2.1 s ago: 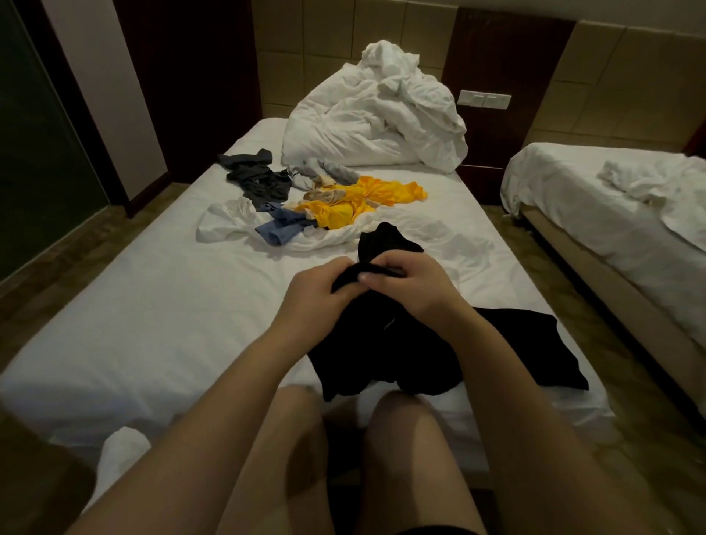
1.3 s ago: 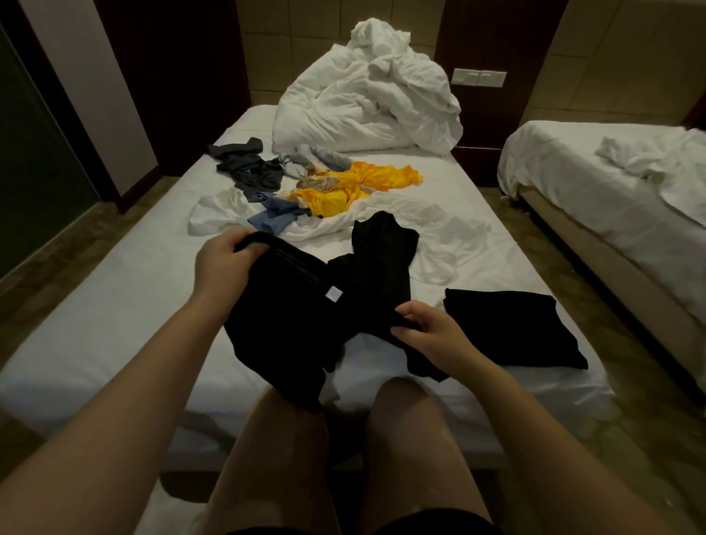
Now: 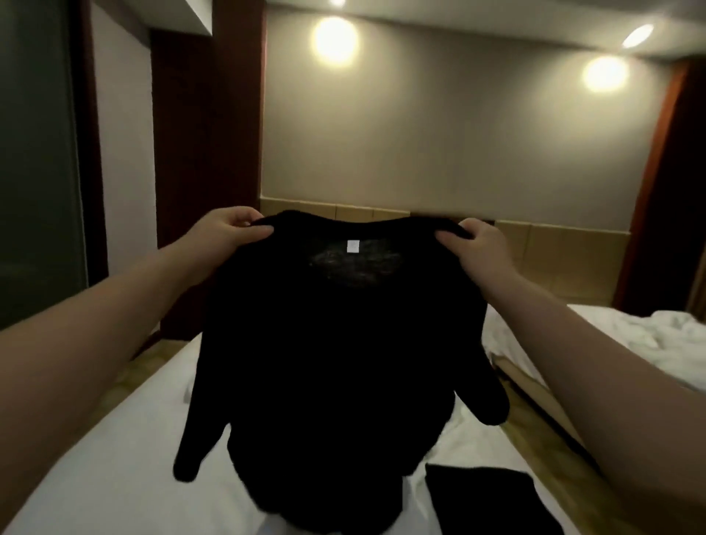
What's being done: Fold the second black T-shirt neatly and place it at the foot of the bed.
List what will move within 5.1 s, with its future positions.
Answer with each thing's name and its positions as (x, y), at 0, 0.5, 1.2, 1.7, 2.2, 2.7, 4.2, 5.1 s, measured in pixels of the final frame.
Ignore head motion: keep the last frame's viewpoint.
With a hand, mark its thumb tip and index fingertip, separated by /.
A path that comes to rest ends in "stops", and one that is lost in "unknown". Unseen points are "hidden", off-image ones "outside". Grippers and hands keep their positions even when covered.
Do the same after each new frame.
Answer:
black T-shirt: (344, 370) (375, 347) (337, 424) outside (323, 532) outside (310, 498) (316, 497)
left hand: (273, 231)/(277, 229) (269, 142)/(274, 149) (277, 259)/(286, 269) (327, 397)/(336, 403) (328, 399)/(330, 417) (325, 408)/(329, 411) (320, 413)/(319, 405) (328, 386)/(319, 380)
right hand: (435, 230)/(447, 240) (482, 150)/(497, 173) (418, 270)/(420, 279) (333, 400)/(326, 407) (332, 413)/(312, 413) (318, 435)/(305, 410) (317, 411)/(333, 394) (325, 382)/(327, 388)

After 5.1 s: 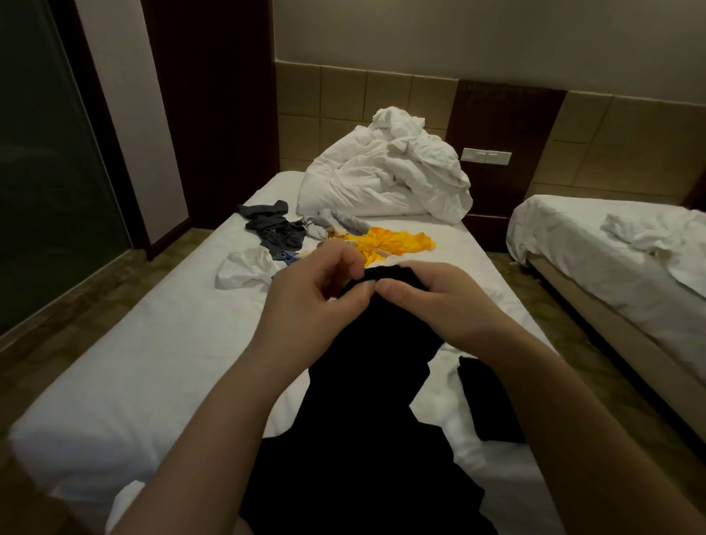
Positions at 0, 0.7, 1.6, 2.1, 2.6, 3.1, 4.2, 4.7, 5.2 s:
black T-shirt: (362, 417) (473, 168) (506, 167) (474, 197) (473, 220) (462, 240) (478, 230) stops
left hand: (377, 287)/(363, 278) (445, 30)/(430, 70) (426, 21)/(429, 33) (394, 84)/(411, 63) (437, 118)/(433, 120) (436, 117)/(439, 91) (440, 163)/(420, 187) (407, 169)/(403, 179) (370, 167)/(378, 171)
right hand: (370, 280)/(372, 287) outside outside outside/(494, 19) (453, 50)/(448, 55) (451, 87)/(455, 82) (479, 44)/(461, 31) (479, 13)/(461, 4) (515, 2)/outside

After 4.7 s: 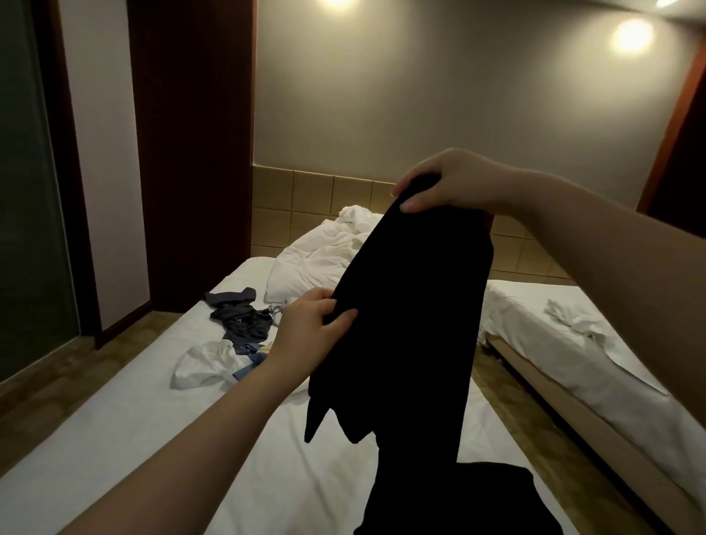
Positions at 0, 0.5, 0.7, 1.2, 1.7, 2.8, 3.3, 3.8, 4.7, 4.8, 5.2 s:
black T-shirt: (410, 353) (416, 351) (413, 349) (406, 349) (350, 331) (356, 344) (373, 349) (347, 323) (358, 357) (350, 340) (357, 244)
left hand: (354, 307)/(354, 308) (326, 298)/(333, 299) (309, 266)/(320, 269) (321, 268)/(317, 270) (293, 181)/(297, 179) (281, 212)/(287, 224) (275, 212)/(277, 218) (266, 188)/(270, 187) (285, 248)/(289, 250) (290, 229)/(295, 231) (284, 185)/(292, 187)
right hand: (401, 203)/(388, 194) (425, 197)/(415, 185) (437, 191)/(426, 181) (454, 188)/(445, 183) (446, 218)/(442, 216) (424, 194)/(421, 197) (428, 218)/(422, 217) (431, 190)/(425, 191) (390, 228)/(387, 222) (390, 211)/(389, 203) (401, 175)/(399, 164)

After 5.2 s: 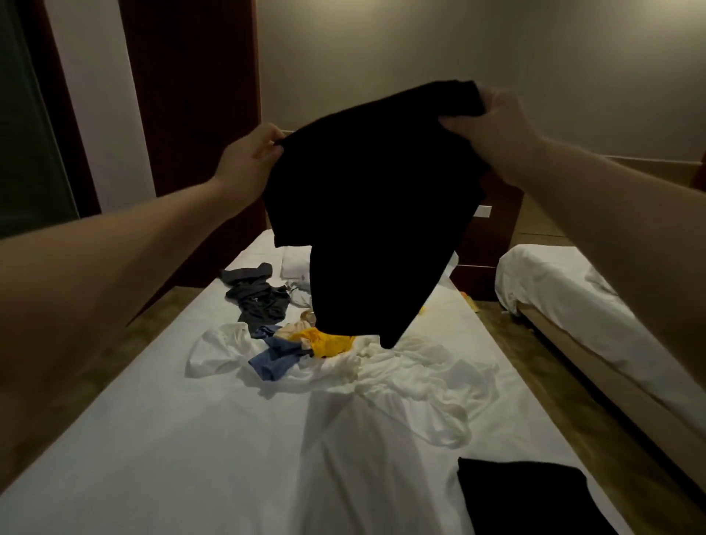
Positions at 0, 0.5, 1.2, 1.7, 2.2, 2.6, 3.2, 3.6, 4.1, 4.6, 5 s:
black T-shirt: (377, 215) (362, 464) outside outside outside outside outside outside outside outside outside
left hand: (280, 147)/(291, 149) outside outside outside (316, 490)/(321, 502) (302, 437)/(295, 453) (317, 427)/(322, 415) (323, 427)/(324, 424) (317, 418)/(309, 412) (321, 422)/(305, 399) (314, 497)/(301, 460)
right hand: (439, 123)/(435, 107) outside outside outside (369, 494)/(365, 506) (354, 433)/(351, 431) (336, 432)/(338, 426) (342, 430)/(341, 421) (382, 423)/(391, 427) (396, 434)/(406, 413) (388, 496)/(402, 456)

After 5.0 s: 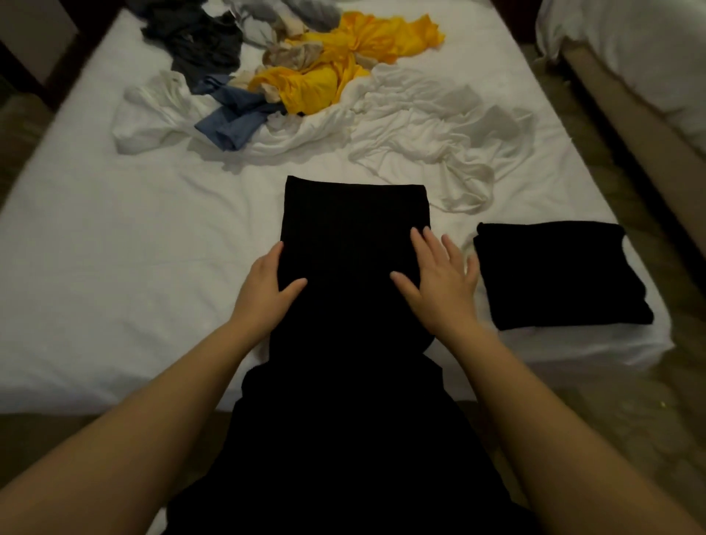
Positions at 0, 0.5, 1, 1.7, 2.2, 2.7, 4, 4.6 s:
black T-shirt: (351, 320) (349, 336) (348, 353) (352, 361) (353, 366) (360, 372) (361, 362) (359, 386)
left hand: (307, 275)/(286, 238) (293, 418)/(282, 367) (218, 525)/(226, 499) outside/(157, 494) outside outside outside outside
right hand: (395, 267)/(414, 225) (380, 470)/(384, 400) outside outside outside outside outside outside

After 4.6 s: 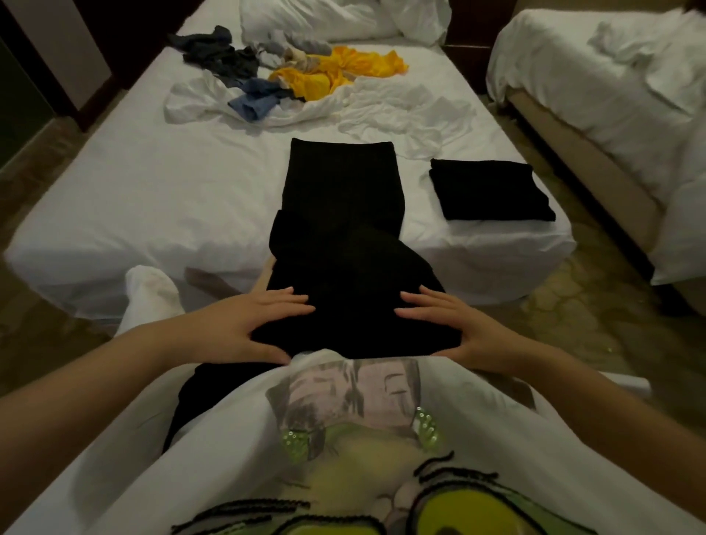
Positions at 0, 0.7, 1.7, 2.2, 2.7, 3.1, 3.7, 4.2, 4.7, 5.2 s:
black T-shirt: (347, 254) (347, 233) (346, 152) (346, 201) (344, 189) (345, 186) (346, 190) (346, 191) (347, 176) (346, 169)
left hand: (291, 360)/(318, 311) (298, 286)/(306, 289) (305, 93)/(320, 119) (311, 166)/(316, 166) (308, 183)/(306, 192) (312, 204)/(309, 210) (304, 226)/(292, 232) (294, 230)/(298, 233) (284, 209)/(283, 209) (294, 127)/(294, 141)
right hand: (410, 363)/(387, 310) (416, 296)/(407, 297) (397, 123)/(391, 125) (384, 162)/(384, 167) (377, 188)/(391, 189) (384, 217)/(401, 203) (392, 232)/(411, 211) (390, 243)/(389, 230) (399, 215)/(401, 213) (386, 139)/(387, 147)

